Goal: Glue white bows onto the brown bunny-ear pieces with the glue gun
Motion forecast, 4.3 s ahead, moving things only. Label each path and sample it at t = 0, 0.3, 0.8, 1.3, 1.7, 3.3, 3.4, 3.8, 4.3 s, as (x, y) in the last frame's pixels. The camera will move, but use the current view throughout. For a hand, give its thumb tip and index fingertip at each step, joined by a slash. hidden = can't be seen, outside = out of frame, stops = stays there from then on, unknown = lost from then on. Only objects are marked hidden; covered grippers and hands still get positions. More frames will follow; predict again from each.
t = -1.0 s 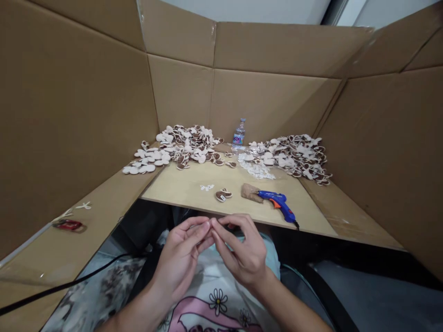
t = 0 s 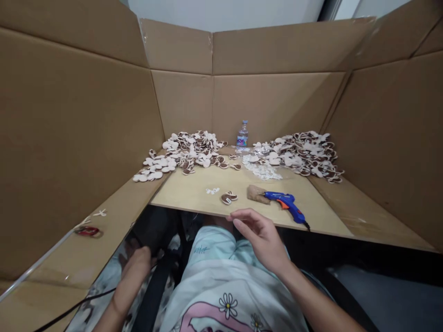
blue glue gun: (287, 202) (287, 202) (287, 202) (287, 202) (287, 202) (287, 202) (287, 202) (287, 197) (293, 195)
brown bunny piece with white bow: (228, 197) (228, 197) (228, 197) (228, 197) (228, 197) (300, 160) hidden hidden hidden
right hand: (235, 219)/(231, 218) (248, 211)/(230, 205) (197, 258)/(197, 201) (199, 246)/(185, 229) (255, 209)/(248, 206) (297, 181)/(317, 168) (300, 182)/(333, 170) (287, 208)/(295, 214) (291, 203)/(291, 207)

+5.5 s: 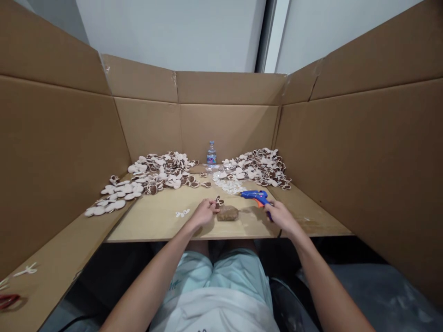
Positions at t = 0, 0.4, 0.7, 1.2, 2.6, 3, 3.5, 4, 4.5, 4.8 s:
blue glue gun: (260, 197) (256, 197) (258, 191) (247, 201) (253, 203) (254, 202) (259, 195) (259, 208) (255, 215) (257, 219)
brown bunny piece with white bow: (217, 203) (212, 198) (202, 201) (203, 206) (203, 208) (203, 207) (202, 206) (178, 194) (160, 192) (158, 194)
left hand: (218, 201)/(218, 203) (213, 201)/(211, 200) (204, 206)/(197, 207) (203, 214)/(198, 212) (203, 216)/(198, 215) (203, 215)/(198, 215) (203, 212)/(197, 211) (180, 200)/(172, 200) (162, 196)/(155, 195) (159, 196)/(155, 195)
right hand: (262, 206)/(262, 208) (252, 204)/(256, 208) (252, 199)/(255, 201) (244, 217)/(246, 209) (251, 218)/(253, 211) (253, 216)/(256, 208) (259, 209)/(262, 215) (256, 212)/(259, 219) (251, 218)/(258, 219) (202, 233)/(197, 230)

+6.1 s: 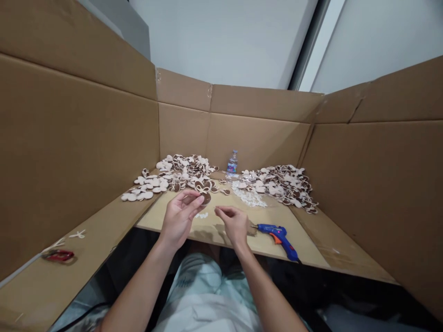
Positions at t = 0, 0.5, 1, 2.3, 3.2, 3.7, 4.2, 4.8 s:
brown bunny piece with white bow: (204, 193) (211, 196) (216, 200) (226, 207) hidden hidden hidden hidden
small white label tag: (217, 209) (226, 210) (226, 214) (228, 218) hidden hidden hidden hidden
left hand: (205, 199)/(199, 196) (212, 203)/(206, 202) (218, 208)/(211, 206) (225, 216)/(221, 212) (251, 192)/(257, 202) (265, 211)/(273, 203) (240, 184)/(241, 194) (203, 187)/(201, 181)
right hand: (217, 209)/(215, 209) (230, 210)/(234, 210) (232, 216)/(242, 216) (233, 217)/(236, 212) (285, 203)/(289, 195) (299, 210)/(302, 211) (302, 232)/(308, 239) (281, 241)/(289, 245)

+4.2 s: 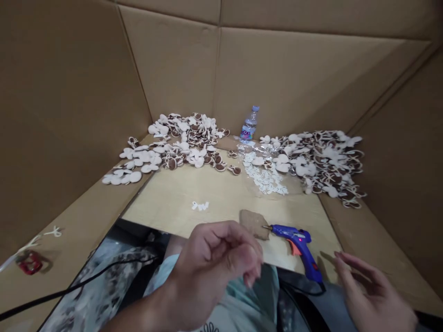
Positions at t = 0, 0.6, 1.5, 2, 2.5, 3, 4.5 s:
blue glue gun: (298, 241) (293, 236) (304, 230) (319, 244) (312, 279) (309, 289) (342, 331)
brown bunny piece with white bow: hidden hidden hidden (202, 190) (230, 264) (233, 284) (232, 285)
left hand: (262, 254)/(259, 276) (202, 167)/(200, 158) (202, 167)/(199, 161) (205, 188)/(199, 182) (230, 277)/(213, 260) (234, 299)/(211, 281) (232, 299)/(208, 284)
right hand: (337, 257)/(339, 256) (298, 251)/(305, 249) (304, 245)/(298, 231) (304, 253)/(300, 243) (300, 303)/(297, 269) (299, 311)/(298, 274) outside/(333, 310)

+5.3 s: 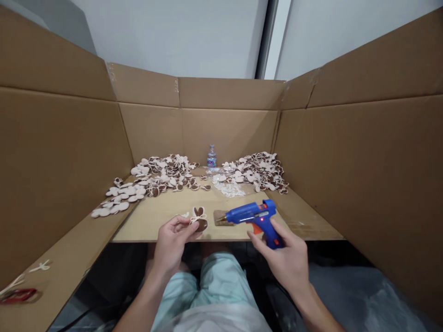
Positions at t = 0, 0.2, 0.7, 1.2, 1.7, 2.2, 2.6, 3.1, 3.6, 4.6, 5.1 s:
blue glue gun: (258, 216) (258, 206) (249, 215) stops
brown bunny piece with white bow: (200, 219) (195, 216) (186, 214) (164, 208) (157, 207) (160, 208) (168, 209) (186, 214) (190, 219) (197, 228) (200, 231)
small white label tag: hidden hidden hidden hidden hidden (185, 234) (192, 229) (209, 228) (208, 235) (202, 241) (206, 244)
left hand: (200, 222)/(190, 225) (197, 219)/(189, 220) (185, 218)/(180, 215) (163, 210)/(154, 212) (156, 210)/(152, 213) (158, 210)/(159, 207) (167, 212)/(164, 212) (182, 221)/(186, 216) (189, 230)/(190, 224) (200, 245)/(195, 240) (207, 246)/(194, 239)
right hand: (252, 232)/(256, 225) (254, 222)/(254, 221) (247, 218)/(252, 220) (212, 226)/(214, 224) (185, 221)/(185, 222) (187, 244)/(183, 243) (190, 231)/(196, 231) (207, 230)/(212, 222) (210, 235)/(212, 233) (205, 241)/(212, 243) (215, 235)/(212, 219)

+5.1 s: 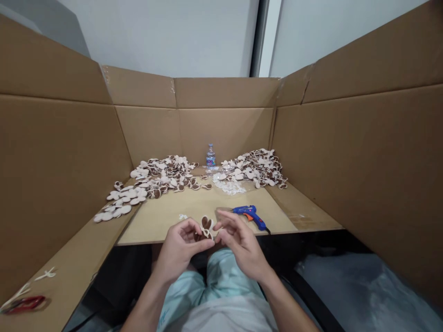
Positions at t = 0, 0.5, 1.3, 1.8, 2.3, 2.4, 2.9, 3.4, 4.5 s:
brown bunny piece with white bow: (207, 229) (225, 237) hidden hidden hidden hidden hidden hidden hidden
small white label tag: (213, 241) (227, 245) hidden hidden hidden hidden hidden hidden hidden
handful of white label tags: hidden hidden (229, 189) (226, 187) (227, 189) (227, 186) (197, 208) (192, 212) (192, 212)
clear plastic bag of white tags: (229, 185) (229, 185) (229, 179) (225, 178) (222, 179) (224, 180) (224, 184) (220, 181) (228, 184)
left hand: (214, 242)/(201, 237) (228, 247)/(224, 232) (226, 188)/(226, 184) (221, 180)/(222, 184) (221, 180)/(221, 185) (220, 179)/(220, 185) (215, 178)/(216, 179) (206, 169)/(207, 176) (201, 185)/(200, 182)
right hand: (222, 231)/(217, 217) (231, 223)/(230, 228) (229, 192)/(228, 184) (224, 188)/(221, 187) (229, 186)/(225, 189) (229, 184)/(226, 185) (200, 202)/(194, 205) (200, 200)/(200, 204) (257, 218)/(255, 218)

